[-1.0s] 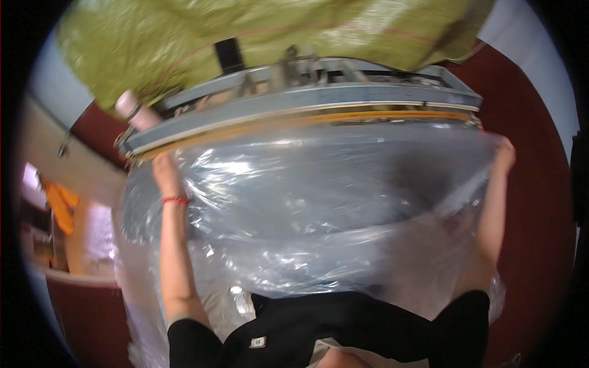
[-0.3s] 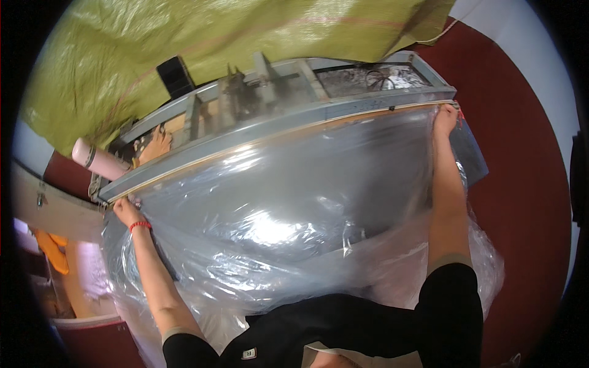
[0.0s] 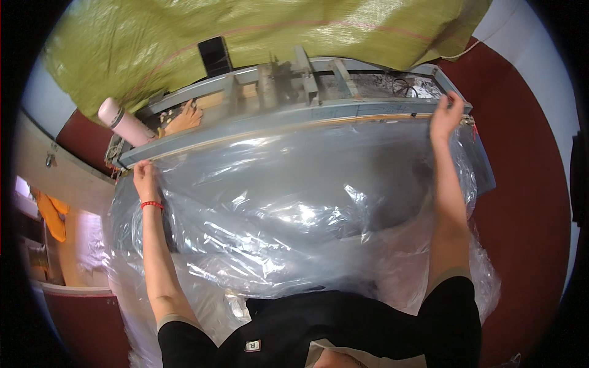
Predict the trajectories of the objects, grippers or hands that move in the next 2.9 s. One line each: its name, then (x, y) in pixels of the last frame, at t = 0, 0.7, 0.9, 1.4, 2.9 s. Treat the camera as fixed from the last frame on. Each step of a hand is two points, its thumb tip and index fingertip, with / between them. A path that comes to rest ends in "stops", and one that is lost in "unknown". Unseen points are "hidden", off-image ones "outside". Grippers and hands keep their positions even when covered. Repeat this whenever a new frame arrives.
large clear plastic bag: (299, 216) (287, 236) (311, 231) (292, 242) (313, 235)
left hand: (148, 163)/(148, 164) (164, 255)/(163, 245) (205, 283)/(207, 274) (122, 245)/(128, 239) (205, 168)/(208, 171)
right hand: (443, 99)/(448, 96) (443, 152)/(445, 154) (462, 158)/(464, 161) (462, 160)/(465, 164) (488, 194)/(488, 199)

